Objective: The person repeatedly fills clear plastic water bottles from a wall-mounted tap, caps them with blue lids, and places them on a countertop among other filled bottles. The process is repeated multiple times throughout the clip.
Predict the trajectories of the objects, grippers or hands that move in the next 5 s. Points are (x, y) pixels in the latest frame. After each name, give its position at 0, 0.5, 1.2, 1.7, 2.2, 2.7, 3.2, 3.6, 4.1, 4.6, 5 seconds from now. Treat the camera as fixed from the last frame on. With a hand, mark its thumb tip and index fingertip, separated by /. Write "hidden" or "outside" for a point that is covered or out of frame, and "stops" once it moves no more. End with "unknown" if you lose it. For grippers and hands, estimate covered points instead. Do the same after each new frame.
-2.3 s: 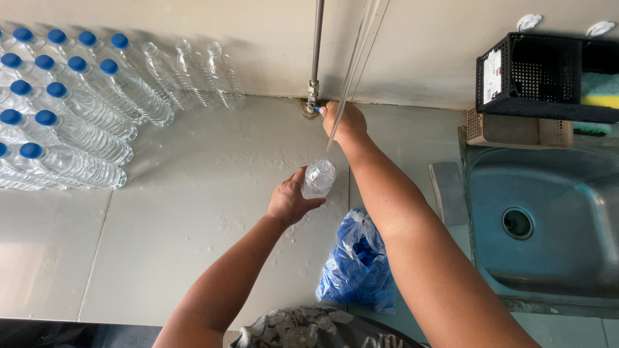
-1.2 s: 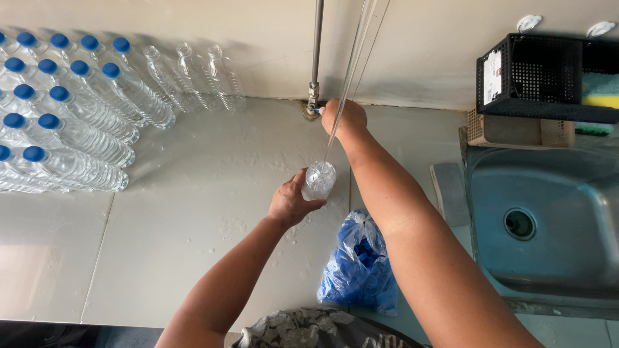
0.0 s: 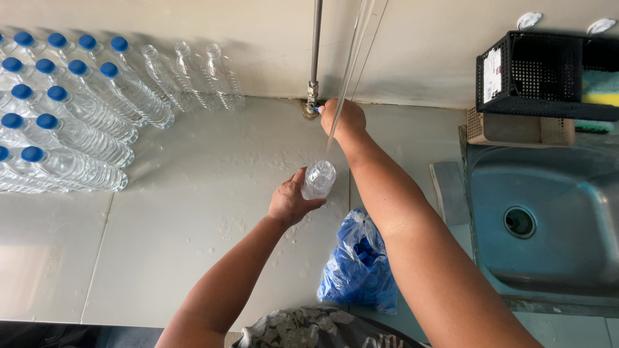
left hand: (322, 202)/(311, 172) (321, 204)/(311, 172) (321, 202)/(308, 173) (322, 203)/(310, 173) (322, 202)/(310, 172) (321, 203)/(310, 173) (322, 203)/(310, 173) (323, 203)/(310, 173) (321, 202)/(309, 172) (320, 205)/(296, 173) (326, 207)/(308, 171)
right hand: (324, 107)/(330, 117) (324, 108)/(329, 117) (325, 113)/(330, 121) (326, 109)/(330, 117) (325, 111)/(330, 120) (326, 112)/(330, 122) (326, 111)/(331, 119) (326, 110)/(331, 117) (325, 107)/(330, 121) (329, 124)/(346, 102) (367, 258)/(367, 252)

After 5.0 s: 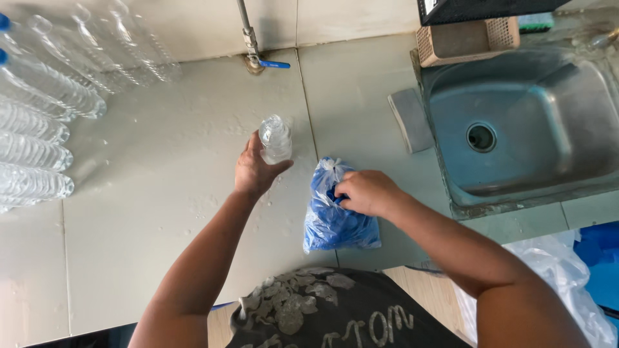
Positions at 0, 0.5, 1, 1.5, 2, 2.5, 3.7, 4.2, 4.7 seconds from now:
clear plastic bottle: (276, 141) (274, 145) (271, 141) (280, 138) (281, 140) (286, 136) (230, 190) (226, 180) (211, 168)
blue bottle cap: hidden (301, 201) (266, 125) (267, 124) (272, 133) hidden (233, 164) hidden hidden
left hand: (292, 165)/(265, 133) (295, 196)/(300, 196) (293, 159)/(259, 111) (299, 148)/(283, 114) (296, 158)/(286, 121) (308, 145)/(285, 117) (208, 176)/(236, 188) (194, 185)/(205, 187) (193, 189)/(171, 179)
right hand: (342, 204)/(341, 198) (298, 214)/(305, 202) (269, 140)/(262, 119) (265, 137)/(277, 121) (265, 148)/(277, 120) (266, 123)/(288, 119) (213, 167)/(257, 160) (243, 129)/(266, 145) (238, 125)/(253, 141)

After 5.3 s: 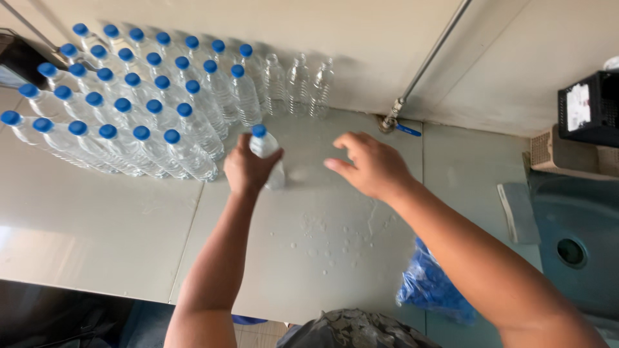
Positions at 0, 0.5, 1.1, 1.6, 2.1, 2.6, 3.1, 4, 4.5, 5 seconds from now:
clear plastic bottle: (267, 159) (238, 118) stops
clear plastic bottle: (321, 88) (321, 88) (339, 83) (413, 173) (411, 178) (416, 181) stops
blue bottle cap: (259, 130) (224, 90) stops
blue tap lever handle: (409, 130) (409, 130) (409, 130) (402, 128) (402, 122) stops
left hand: (283, 152)/(253, 139) (246, 111)/(206, 78) (354, 79)/(338, 67) (430, 178)/(426, 160) (431, 182)/(425, 165) (435, 183)/(427, 166) stops
right hand: (331, 166)/(340, 145) (426, 212)/(426, 208) (428, 206)/(428, 204) (403, 130)/(406, 136) (407, 124)/(410, 132) (403, 122)/(401, 126) (405, 127)/(398, 125) (412, 123)/(402, 129) (412, 124)/(402, 128) (409, 124)/(397, 123)

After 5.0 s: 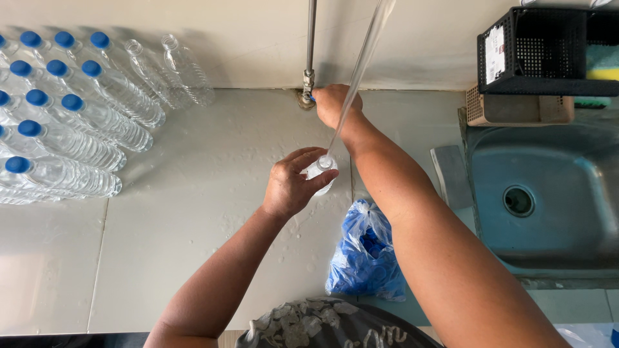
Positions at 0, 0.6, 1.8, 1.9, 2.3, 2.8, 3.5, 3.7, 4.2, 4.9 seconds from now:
left hand: (337, 173)/(327, 154) (337, 173)/(327, 154) (337, 173)/(326, 155) (336, 173)/(327, 154) (336, 173)/(327, 154) (336, 174)/(326, 154) (334, 189)/(322, 152) stops
right hand: (324, 98)/(314, 97) (325, 98)/(316, 98) (325, 100)/(315, 96) (324, 99)/(315, 96) (323, 98)/(314, 98) (325, 102)/(320, 105) (323, 103)/(327, 105) stops

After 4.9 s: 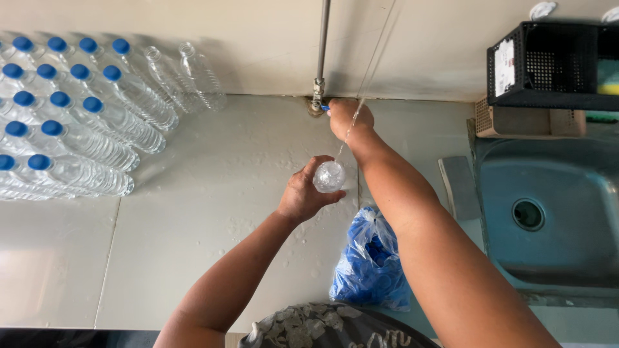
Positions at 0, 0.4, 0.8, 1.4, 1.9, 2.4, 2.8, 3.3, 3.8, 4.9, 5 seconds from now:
blue bottle cap: hidden hidden hidden hidden hidden hidden hidden hidden (348, 247) (328, 166) (331, 167)
left hand: (343, 196)/(331, 160) (342, 196)/(331, 161) (342, 197)/(331, 162) (346, 197)/(331, 158) (343, 196)/(326, 158) (342, 193)/(326, 158) (323, 212)/(301, 180) (318, 237)/(311, 222) (340, 241)/(351, 244) (351, 188)/(335, 157) (350, 188)/(335, 160)
right hand: (333, 114)/(336, 116) (336, 110)/(337, 114) (338, 113)/(339, 116) (332, 107)/(339, 113) (333, 110)/(334, 114) (332, 114)/(335, 111) (374, 180)/(371, 177) (372, 237)/(380, 238) (343, 258)/(344, 240) (328, 178)/(334, 166) (330, 180)/(335, 165)

